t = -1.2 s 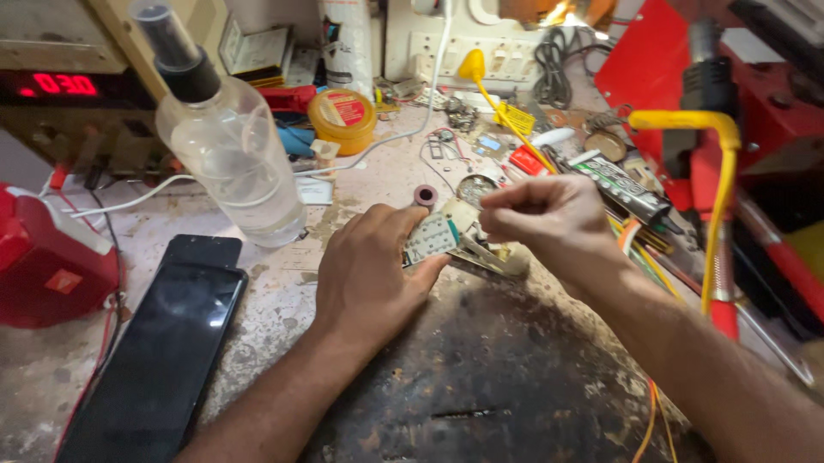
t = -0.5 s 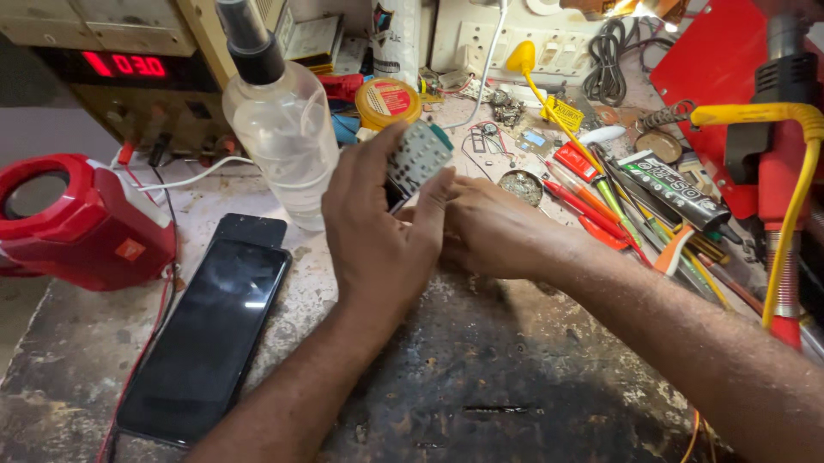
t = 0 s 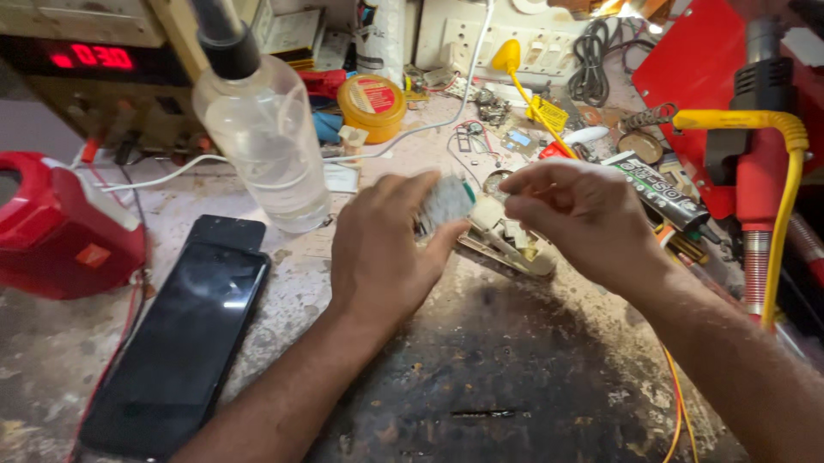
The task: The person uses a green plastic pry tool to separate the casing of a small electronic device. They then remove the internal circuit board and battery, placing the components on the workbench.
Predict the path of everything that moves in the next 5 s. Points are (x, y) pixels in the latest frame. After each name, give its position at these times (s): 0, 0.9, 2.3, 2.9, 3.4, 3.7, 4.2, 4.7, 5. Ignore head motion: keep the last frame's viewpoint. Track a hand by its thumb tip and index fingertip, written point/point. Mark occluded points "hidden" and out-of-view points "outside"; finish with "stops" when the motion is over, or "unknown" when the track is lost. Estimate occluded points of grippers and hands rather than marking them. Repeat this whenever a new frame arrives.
small green circuit board with white keypad membrane: (444, 206) (481, 244) (480, 244) (479, 246) (480, 248) (479, 249) (476, 249) (477, 247) (484, 247)
left hand: (464, 227)/(433, 172) (480, 273)/(482, 214) (476, 272)/(482, 214) (474, 272)/(480, 216) (475, 275)/(481, 218) (477, 278)/(485, 219) (477, 278)/(481, 217) (479, 275)/(481, 215) (490, 276)/(490, 222)
right hand: (514, 207)/(509, 192) (521, 222)/(510, 213) (522, 226)/(511, 216) (514, 231)/(508, 220) (514, 233)/(507, 227) (517, 228)/(507, 223) (519, 230)/(507, 224) (513, 236)/(502, 226) (519, 227)/(509, 221)

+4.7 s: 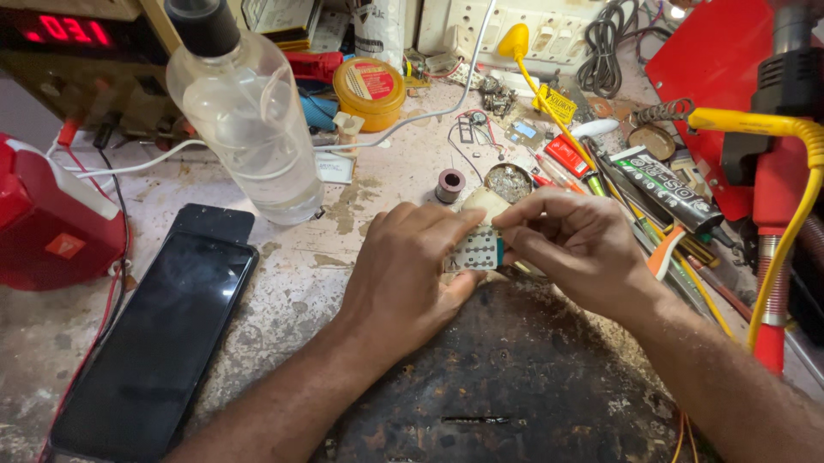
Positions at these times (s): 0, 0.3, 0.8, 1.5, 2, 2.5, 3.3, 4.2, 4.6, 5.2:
tiny metal component: (501, 224) (502, 222) (506, 220) (504, 225) hidden hidden (540, 178) hidden hidden hidden
left hand: (473, 279)/(478, 215) (485, 281)/(487, 223) (479, 279)/(485, 217) (479, 281)/(486, 223) (479, 282)/(487, 220) (482, 280)/(483, 211) (482, 268)/(483, 217) (489, 272)/(462, 212) (492, 275)/(461, 218) (469, 277)/(460, 197)
right hand: (511, 237)/(501, 226) (519, 227)/(508, 221) (524, 225)/(513, 218) (520, 231)/(508, 223) (521, 229)/(508, 221) (511, 238)/(501, 227) (551, 192)/(554, 176) (492, 235)/(502, 226) (500, 247)/(495, 236) (480, 250)/(493, 216)

